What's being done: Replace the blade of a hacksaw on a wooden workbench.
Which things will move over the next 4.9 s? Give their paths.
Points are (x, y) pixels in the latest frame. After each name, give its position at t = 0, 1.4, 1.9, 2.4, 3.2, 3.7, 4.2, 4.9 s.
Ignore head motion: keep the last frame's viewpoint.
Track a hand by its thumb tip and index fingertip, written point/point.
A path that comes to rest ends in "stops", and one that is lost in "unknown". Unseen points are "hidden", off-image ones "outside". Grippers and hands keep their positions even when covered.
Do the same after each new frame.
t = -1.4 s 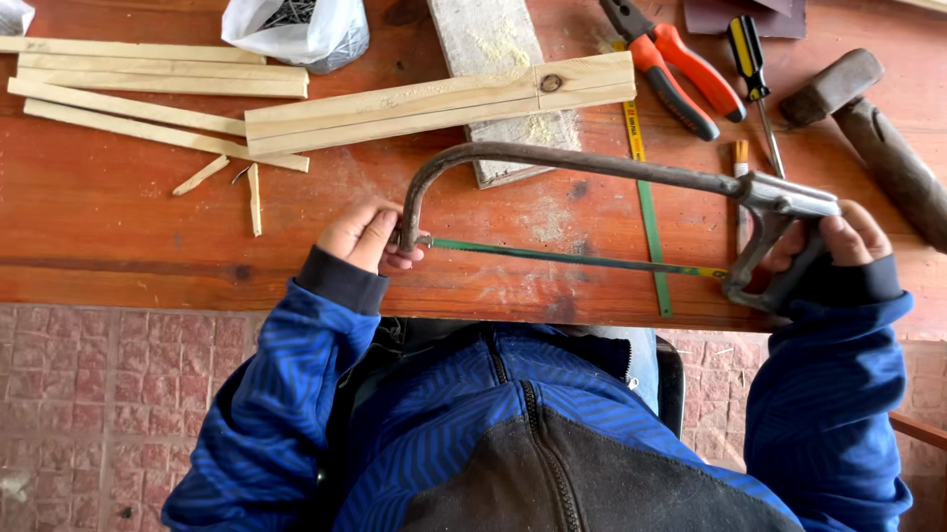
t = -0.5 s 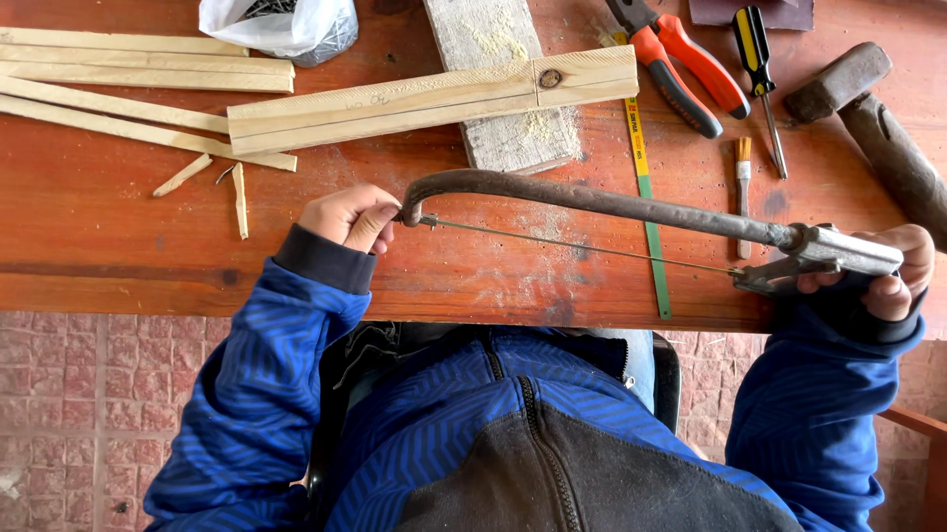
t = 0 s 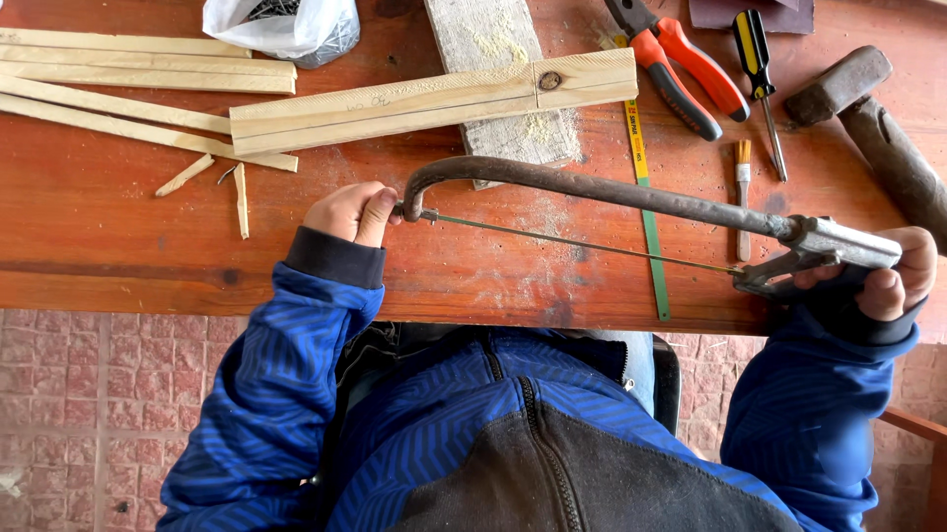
metal hacksaw: (636, 197) (618, 311) (608, 319) (609, 293) (610, 298) (596, 301) (612, 295) (586, 305)
left hand: (389, 189)/(397, 220) (383, 189)/(356, 244) (349, 171)/(364, 214) (355, 182)/(369, 187) (370, 161)/(370, 229) (347, 167)/(366, 204) (380, 171)/(385, 193) (379, 218)/(384, 201)
right hand: (888, 275)/(838, 275) (931, 408)/(889, 318) outside/(868, 274) (799, 232)/(791, 249) (796, 220)/(796, 226) (799, 205)/(790, 215) (809, 215)/(833, 212) (762, 225)/(800, 197)

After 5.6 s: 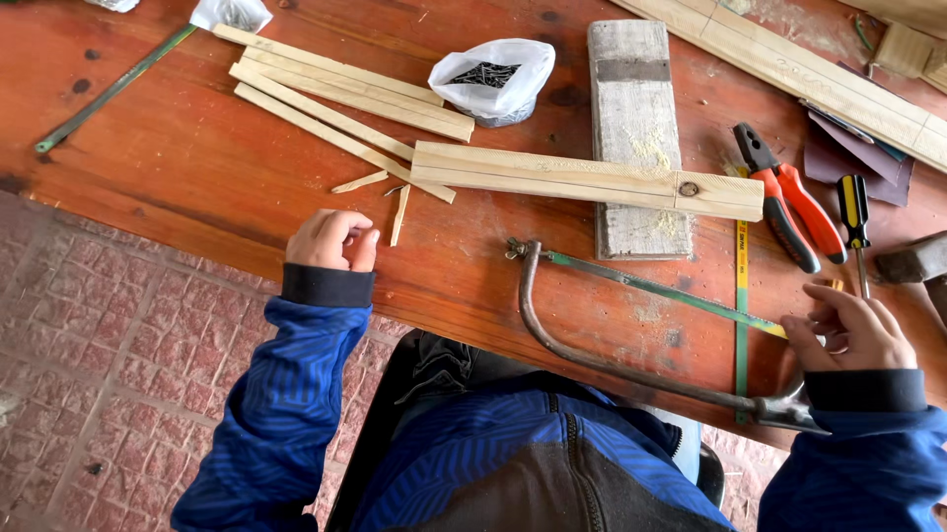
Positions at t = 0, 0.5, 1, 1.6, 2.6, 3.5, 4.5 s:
metal hacksaw: (666, 384) (666, 384) (666, 384) (666, 384) (666, 384) (666, 384) (644, 377)
dark green and yellow hacksaw blade: (118, 86) (118, 86) (118, 86) (135, 80) (242, 151) (666, 173) (661, 186)
left hand: (369, 232)/(366, 228) (385, 224)/(383, 211) (288, 179)/(289, 169) (106, 134)/(76, 106) (267, 223)/(253, 196) (541, 233)/(551, 221) (555, 242)/(559, 226)
right hand: (794, 320)/(809, 290) (729, 330)/(736, 311) (726, 329)/(738, 313) (637, 307)/(645, 288) (690, 325)/(697, 305) (606, 211)/(599, 181) (577, 235)/(584, 228)

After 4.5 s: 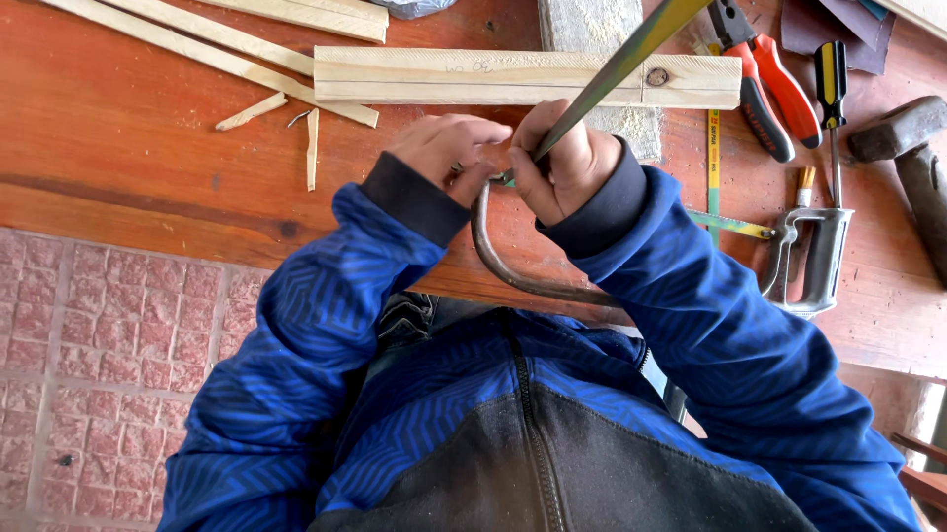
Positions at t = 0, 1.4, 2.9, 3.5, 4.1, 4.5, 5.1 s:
metal hacksaw: (610, 300) (606, 300) (580, 292) (617, 299) (630, 300) (632, 300) (639, 301)
dark green and yellow hacksaw blade: (621, 65) (565, 36) (646, 60) (566, 75) (503, 34) (549, 29) (745, 99)
left hand: (496, 160)/(500, 139) (514, 175)/(507, 169) (512, 176)/(518, 162) (521, 170)/(515, 160) (504, 170)/(486, 152) (507, 171)/(490, 154) (460, 184)/(457, 152)
right hand: (521, 149)/(529, 138) (497, 145)/(484, 125) (523, 150)/(526, 137) (500, 167)/(501, 148) (488, 159)/(502, 139) (499, 157)/(512, 151) (546, 159)/(537, 152)

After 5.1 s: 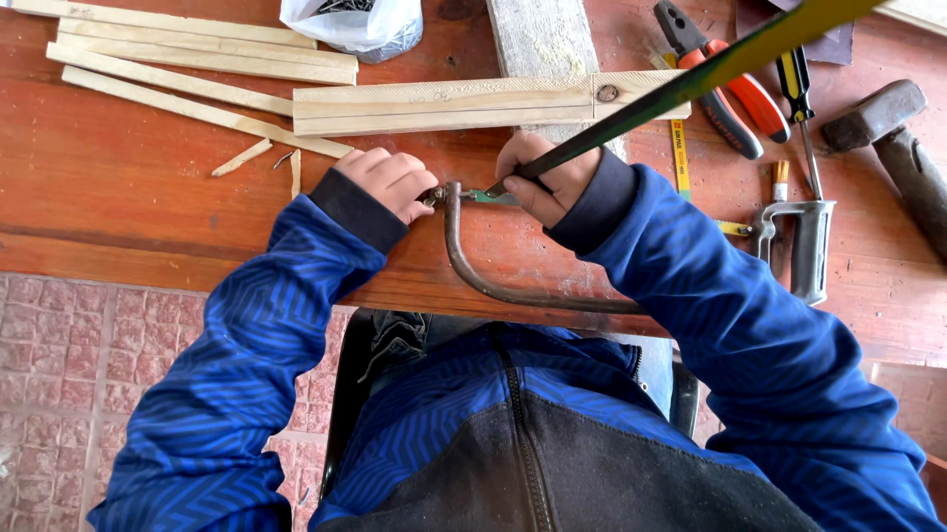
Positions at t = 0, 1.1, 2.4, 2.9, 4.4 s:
metal hacksaw: (621, 306) (616, 307) (604, 306) (582, 302) (628, 306)
dark green and yellow hacksaw blade: (644, 108) (632, 116) (510, 111) (444, 136) (435, 109)
left hand: (438, 206)/(431, 177) (448, 199)/(433, 184) (481, 190)/(454, 186) (474, 185)/(458, 198) (486, 188)/(454, 187)
right hand: (503, 177)/(494, 171) (479, 177)/(482, 180) (462, 175)/(456, 159) (464, 174)/(452, 140) (480, 168)/(465, 176)

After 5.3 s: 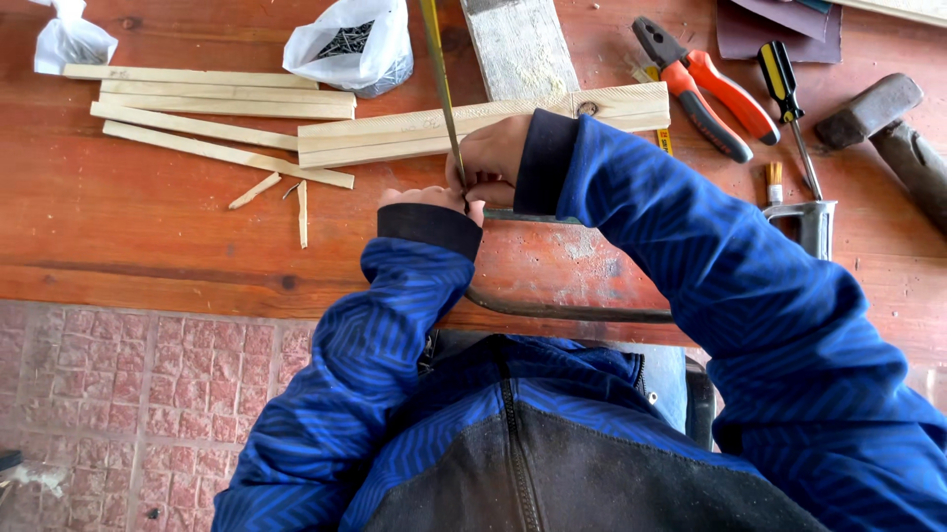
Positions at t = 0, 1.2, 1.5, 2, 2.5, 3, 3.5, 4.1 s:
dark green and yellow hacksaw blade: (441, 81) (446, 92) (446, 92) (456, 91) (437, 94) (460, 78) (468, 90) (481, 97)

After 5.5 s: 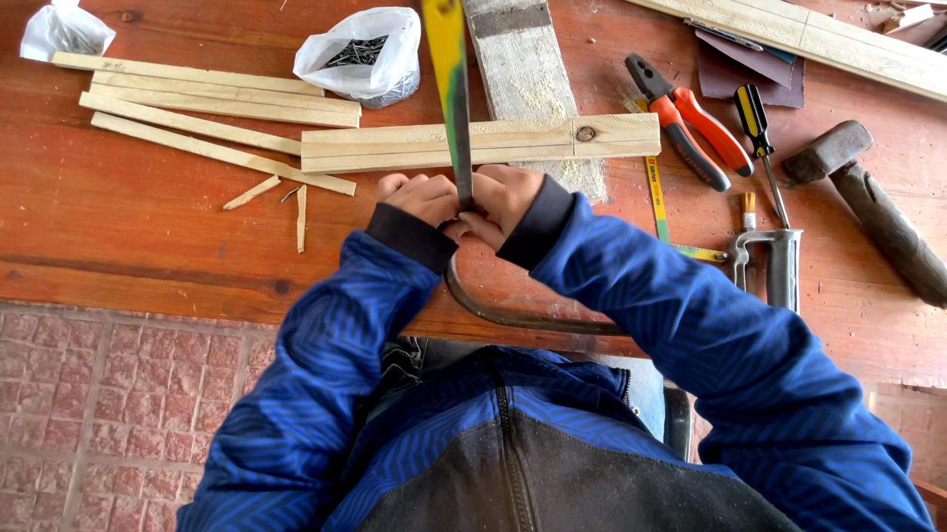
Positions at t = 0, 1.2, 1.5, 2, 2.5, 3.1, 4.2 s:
metal hacksaw: (604, 328) (604, 328) (598, 328) (562, 322) (596, 326) (609, 333) (609, 304)
dark green and yellow hacksaw blade: (454, 96) (465, 103) (445, 111) (550, 112) (652, 136) (564, 108) (519, 109)
left hand: (474, 215)/(448, 222) (434, 215)/(436, 203) (438, 216)/(437, 206) (441, 226)/(440, 205) (441, 223)/(451, 198) (452, 229)/(454, 189) (438, 210)/(441, 197)
right hand: (454, 219)/(476, 207) (455, 222)/(487, 214) (453, 220)/(485, 222) (464, 207)/(503, 234) (535, 252)/(549, 278) (482, 182)/(502, 209) (472, 181)/(502, 212)

